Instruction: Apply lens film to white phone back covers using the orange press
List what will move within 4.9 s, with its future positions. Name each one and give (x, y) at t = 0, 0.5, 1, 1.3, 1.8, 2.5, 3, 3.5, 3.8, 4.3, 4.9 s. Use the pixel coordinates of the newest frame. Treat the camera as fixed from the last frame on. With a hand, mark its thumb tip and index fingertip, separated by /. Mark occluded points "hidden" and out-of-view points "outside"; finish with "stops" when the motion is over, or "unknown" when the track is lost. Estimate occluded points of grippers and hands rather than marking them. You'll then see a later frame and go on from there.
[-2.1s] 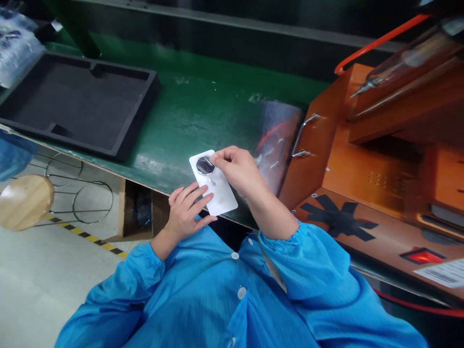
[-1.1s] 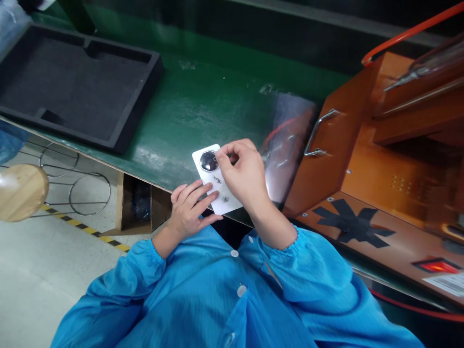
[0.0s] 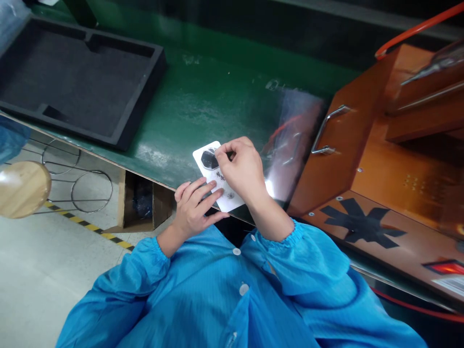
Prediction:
white phone back cover: (220, 178) (219, 177) (217, 177) (217, 177) (215, 176) outside outside outside outside outside outside
white phone back cover: hidden hidden hidden hidden outside outside outside (279, 235) (270, 244) (285, 261) (284, 266)
left hand: (230, 214)/(221, 191) (230, 214)/(222, 191) (229, 212)/(223, 190) (214, 213)/(217, 187) (207, 204)/(213, 188) outside/(454, 158) outside (307, 253)/(285, 250) (280, 256)/(273, 251) (291, 262)/(284, 259) (293, 269)/(285, 266)
right hand: (220, 152)/(216, 157) (221, 151)/(218, 155) (226, 153)/(224, 142) (224, 212)/(216, 189) (226, 207)/(215, 192) outside outside outside outside outside outside

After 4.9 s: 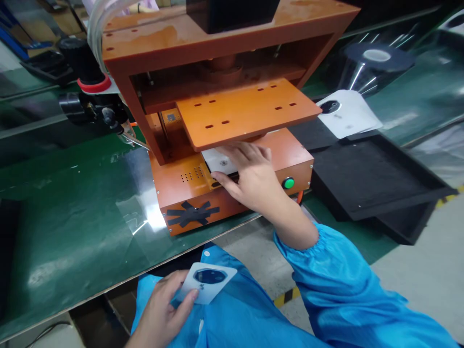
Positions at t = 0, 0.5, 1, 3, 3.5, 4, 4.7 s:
white phone back cover: (220, 159) (220, 162) hidden (230, 179) stops
white phone back cover: (204, 283) (204, 280) (204, 279) (352, 103) (317, 122) hidden hidden
left hand: (196, 287)/(197, 286) (197, 286)/(194, 297) (199, 282)/(198, 288) unknown
right hand: (214, 170)/(215, 150) (204, 152)/(210, 138) unknown

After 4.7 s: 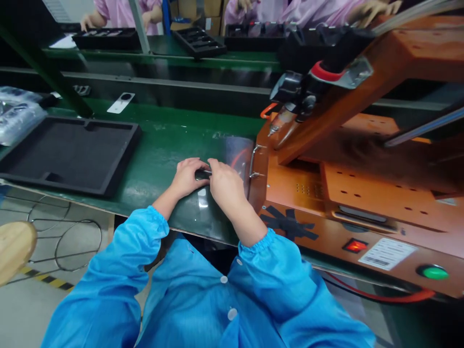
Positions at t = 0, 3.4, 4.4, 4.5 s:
white phone back cover: (121, 102) (159, 90) (199, 217) (197, 218)
left hand: (205, 180)/(208, 170) (148, 101)/(143, 92) (209, 254)/(203, 228) (206, 249)/(202, 228)

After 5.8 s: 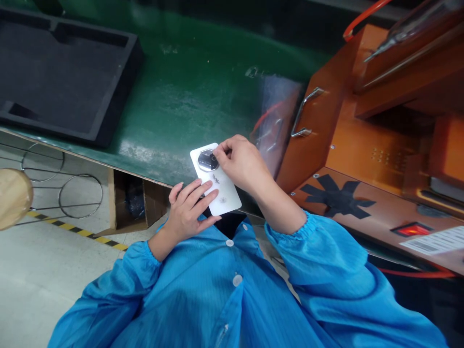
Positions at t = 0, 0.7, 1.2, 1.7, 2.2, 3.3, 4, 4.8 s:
white phone back cover: (448, 189) (448, 189) (448, 189) outside (401, 230) (265, 236) (419, 281) outside
white phone back cover: (216, 180) (214, 179) (317, 231) outside outside outside outside outside
left hand: (220, 215)/(218, 191) (217, 217)/(213, 192) (253, 194)/(265, 165) outside outside/(456, 265) (280, 221)/(283, 227) (325, 214)/(303, 219) (271, 199)/(288, 179)
right hand: (218, 151)/(216, 157) (227, 204)/(214, 185) (352, 279)/(334, 257) outside (441, 180)/(427, 162) outside outside outside

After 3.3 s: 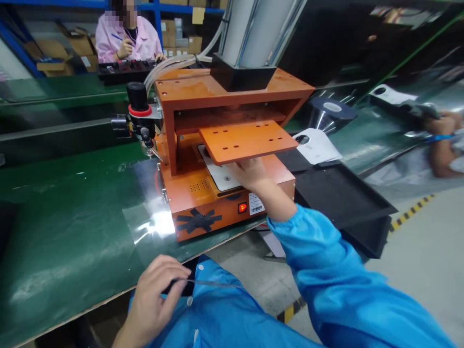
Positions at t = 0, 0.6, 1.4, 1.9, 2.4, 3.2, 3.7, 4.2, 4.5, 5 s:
white phone back cover: (203, 282) (273, 241) (376, 181) hidden hidden hidden hidden hidden hidden hidden
white phone back cover: (221, 171) (235, 183) (235, 183) (235, 183) (235, 183) (235, 183) (235, 183) (235, 183) hidden hidden
clear plastic film sheet: (146, 224) (146, 224) (146, 224) (146, 224) (146, 224) (162, 328) (156, 273) (148, 294) outside hidden
small dark lens film: hidden hidden hidden hidden hidden hidden hidden (143, 314) (161, 284) (141, 310)
left hand: (180, 275)/(186, 277) (202, 245)/(200, 255) (175, 256)/(172, 237) (132, 249)/(133, 247) (145, 271)/(149, 274) (118, 286)/(128, 275) (142, 295)/(145, 284) (137, 323)/(150, 306) outside (71, 337)/(65, 334)
right hand: (223, 160)/(227, 151) (282, 211)/(280, 194) (334, 191)/(314, 198) unknown

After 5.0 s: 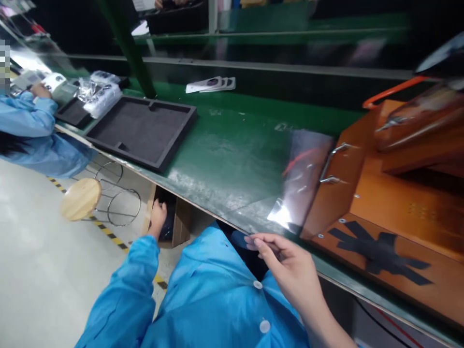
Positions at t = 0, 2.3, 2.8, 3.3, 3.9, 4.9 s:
white phone back cover: (203, 85) hidden (243, 73) (144, 118) (158, 137) (249, 209)
small stack of white phone back covers: (224, 84) hidden (262, 58) (175, 95) (166, 140) (166, 140)
small dark lens film: (244, 240) hidden hidden hidden hidden (244, 186)

